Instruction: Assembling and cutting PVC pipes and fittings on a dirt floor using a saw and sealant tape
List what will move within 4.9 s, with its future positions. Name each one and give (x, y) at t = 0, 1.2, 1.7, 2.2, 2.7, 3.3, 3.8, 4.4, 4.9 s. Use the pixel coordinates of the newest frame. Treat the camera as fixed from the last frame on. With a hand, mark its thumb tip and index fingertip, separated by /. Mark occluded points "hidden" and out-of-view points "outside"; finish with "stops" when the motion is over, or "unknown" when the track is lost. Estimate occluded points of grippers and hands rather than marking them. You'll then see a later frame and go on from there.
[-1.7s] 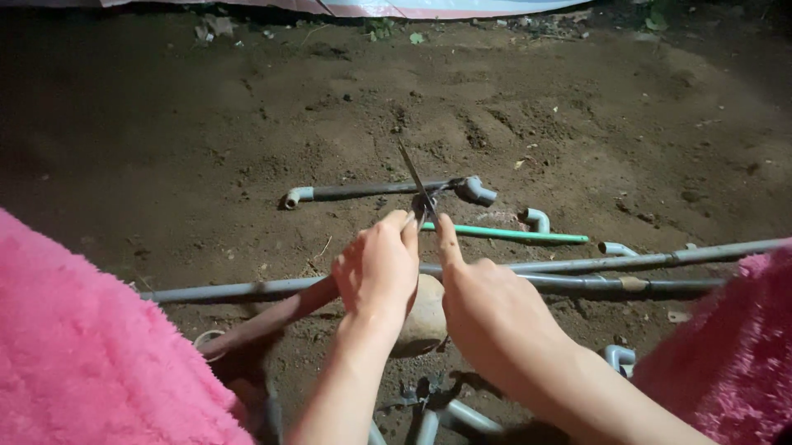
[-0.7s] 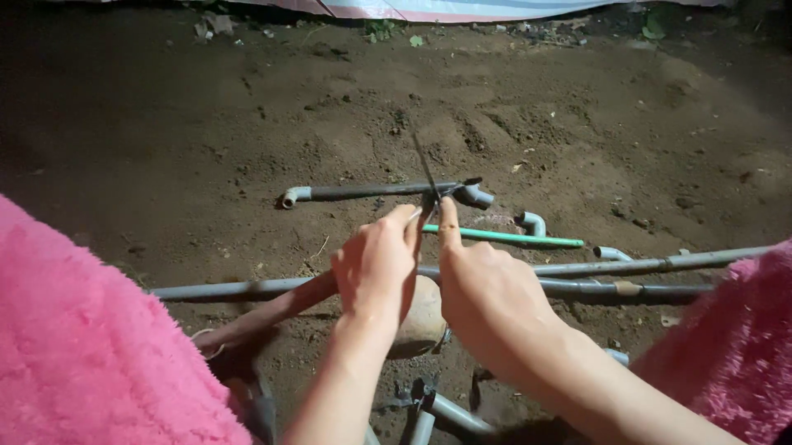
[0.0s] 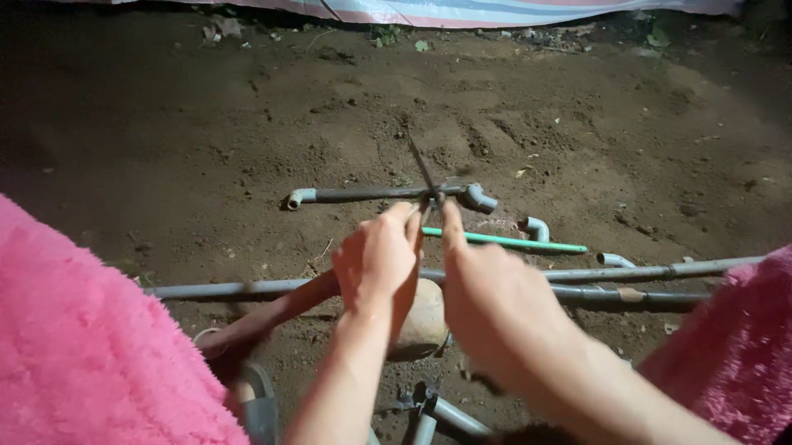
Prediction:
long reddish-brown pipe: (322, 287) (322, 286) (329, 284) (316, 275) (344, 292) (339, 289) (337, 288) (336, 287) (352, 282)
saw blade with taped handle: (434, 193) (444, 207) (472, 193) (519, 281) (575, 362) stops
thin twisted black tape strip: (438, 193) (438, 193) (458, 202) (446, 171) (481, 214) (479, 213) (475, 216) (481, 222) (473, 229)
left hand: (408, 214)/(410, 229) (417, 213)/(422, 228) (427, 214)/(437, 218) (414, 204)/(412, 190) (444, 259)/(453, 225) (429, 210)/(434, 227) (443, 212)/(444, 243) (442, 206)/(436, 224) (473, 196)/(467, 226)
right hand: (471, 289)/(452, 204) (459, 277)/(456, 209) (493, 259)/(485, 220) (503, 284)/(498, 278) (500, 205)/(471, 230) (466, 221)/(458, 240) (457, 244)/(452, 259) (453, 234)/(460, 220) (442, 237)/(457, 231)

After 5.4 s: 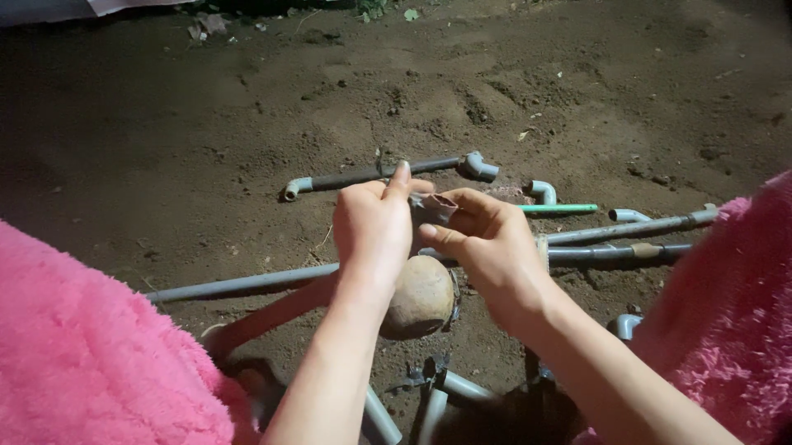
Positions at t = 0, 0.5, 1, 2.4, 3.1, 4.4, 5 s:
long reddish-brown pipe: (327, 289) (318, 286) (323, 292) (311, 298) (323, 297) (324, 304) (312, 292)
thin twisted black tape strip: (418, 204) (414, 206) (416, 189) (409, 224) (433, 237) (400, 203) (426, 228)
left hand: (402, 168)/(423, 190) (407, 177)/(414, 197) (414, 194)/(417, 224) (413, 207)/(398, 250) (439, 215)/(429, 247) (382, 206)/(396, 219) (432, 195)/(426, 234)
right hand: (412, 227)/(421, 202) (407, 214)/(407, 223) (422, 212)/(420, 234) (410, 211)/(405, 237) (403, 250)/(416, 258) (384, 260)/(386, 237) (383, 248)/(397, 236)

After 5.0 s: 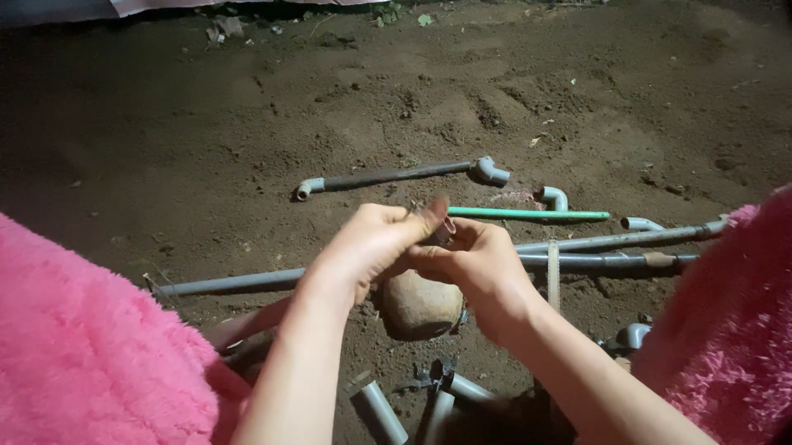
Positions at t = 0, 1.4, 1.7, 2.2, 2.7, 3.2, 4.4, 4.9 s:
long reddish-brown pipe: (327, 289) (322, 304) (321, 304) (350, 277) (342, 289) (339, 299) (336, 260) (337, 252)
thin twisted black tape strip: (439, 230) (416, 218) (408, 219) (440, 194) (454, 193) (441, 176) (517, 194) (520, 182)
left hand: (447, 196)/(439, 236) (410, 180)/(424, 201) (393, 181)/(417, 190) (389, 171)/(391, 220) (439, 268)/(441, 267) (469, 263)/(465, 273) (422, 211)/(441, 205) (428, 195)/(439, 212)
right hand: (397, 248)/(410, 237) (391, 239)/(390, 224) (396, 247)/(396, 235) (417, 214)/(419, 216) (445, 196)/(450, 208) (450, 212)/(451, 207) (509, 194)/(501, 185) (510, 201)/(502, 191)

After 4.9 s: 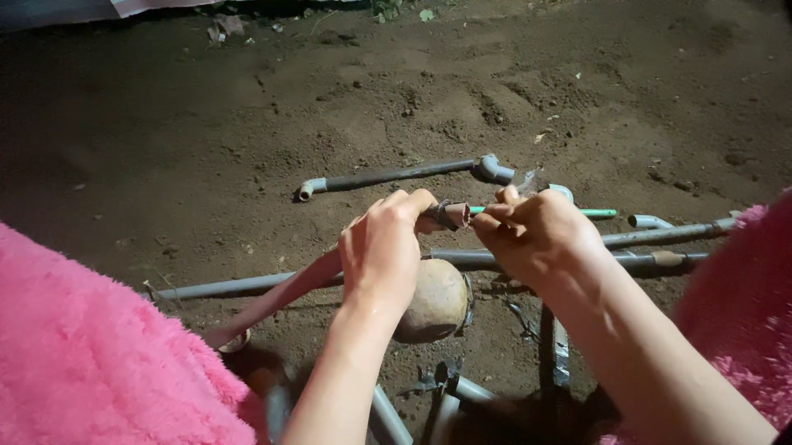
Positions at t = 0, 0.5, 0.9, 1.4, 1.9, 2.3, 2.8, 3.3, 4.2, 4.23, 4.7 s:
long reddish-brown pipe: (332, 263) (284, 263) (316, 280) (327, 296) (345, 288) (348, 289) (339, 290) (335, 295) (323, 301) (323, 302) (333, 291)
thin twisted black tape strip: (522, 185) (711, 97) (487, 348) stops
wide black tape strip: hidden hidden (437, 206) (465, 213) (463, 215) (461, 214) (461, 219) (450, 236) (438, 241) (438, 240) (434, 229)
left hand: (425, 204)/(438, 221) (377, 199)/(379, 204) (429, 193)/(422, 227) (471, 219)/(472, 222) (478, 225)/(473, 207) (453, 214)/(461, 220) (461, 211)/(459, 213) (445, 211)/(449, 218) (426, 218)/(410, 196) (424, 217)/(409, 194) (413, 206)/(397, 189)
right hand: (512, 205)/(504, 194) (651, 142)/(672, 143) (476, 228)/(479, 194) (476, 201)/(468, 209) (472, 204)/(474, 199) (466, 196)/(465, 205) (464, 205)/(462, 201) (453, 216)/(436, 219) (439, 213)/(442, 216) (438, 212)/(441, 216) (432, 207)/(435, 210)

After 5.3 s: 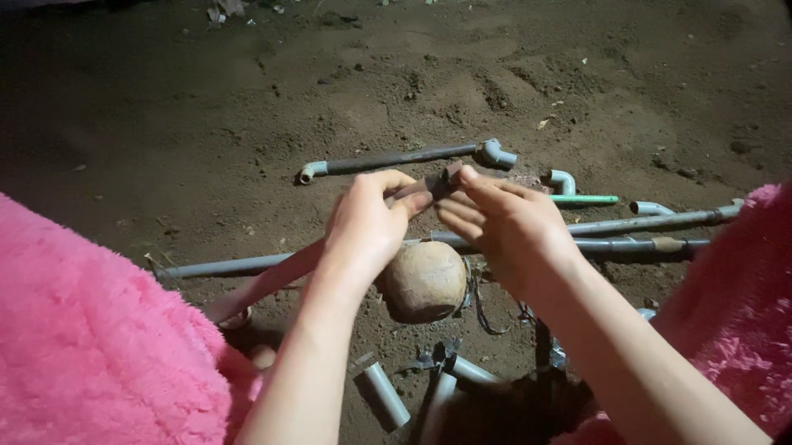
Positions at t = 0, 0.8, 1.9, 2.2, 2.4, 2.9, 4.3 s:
long reddish-brown pipe: (319, 252) (324, 252) (342, 254) (342, 257) (333, 258) (319, 269) (312, 248)
wide black tape strip: (438, 185) (443, 189) hidden hidden (437, 214) (424, 203) (423, 200)
left hand: (424, 197)/(426, 196) (424, 217)/(426, 199) (438, 213)/(444, 213) (425, 206)/(428, 209) (410, 194)/(417, 201) (396, 189)/(411, 199) (413, 208)/(407, 208)
right hand: (454, 164)/(456, 174) (457, 199)/(452, 201) (451, 219)/(454, 223) (449, 223)/(453, 223) (445, 211)/(445, 214) (446, 205)/(435, 200) (430, 222)/(423, 225)

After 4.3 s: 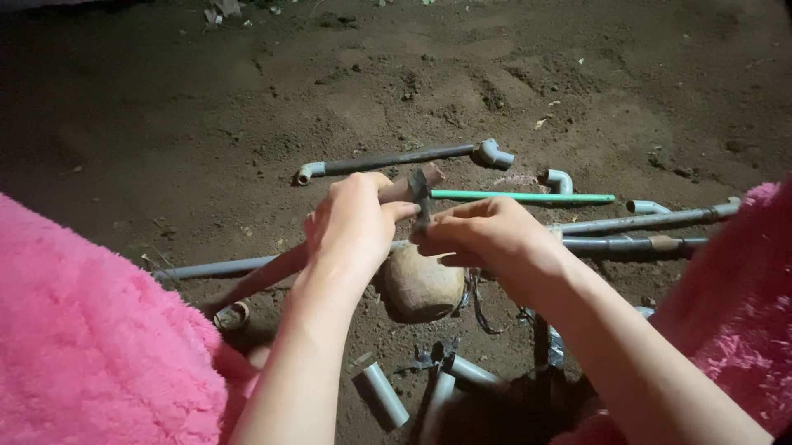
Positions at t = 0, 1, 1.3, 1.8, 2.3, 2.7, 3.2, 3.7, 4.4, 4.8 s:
long reddish-brown pipe: (309, 251) (313, 261) (314, 252) (310, 245) (326, 255) (333, 255) (338, 257) (336, 257) (343, 259) (350, 266)
wide black tape strip: (421, 201) (446, 208) (439, 210) (443, 277) (456, 345) stops
left hand: (410, 210)/(405, 210) (409, 223)/(414, 217) (404, 206)/(409, 198) (399, 195)/(402, 191) (407, 228)/(411, 204) (412, 223)/(418, 205) (427, 227)/(427, 216) (427, 218)/(437, 219) (447, 197)/(446, 228) (439, 208)/(443, 248)
right hand: (428, 224)/(421, 227) (452, 216)/(449, 216) (443, 228)/(443, 233) (473, 237)/(487, 243) (435, 191)/(442, 175) (431, 181)/(438, 180) (436, 186)/(439, 178) (435, 181)/(436, 178) (475, 170)/(478, 189) (487, 179)/(473, 180)

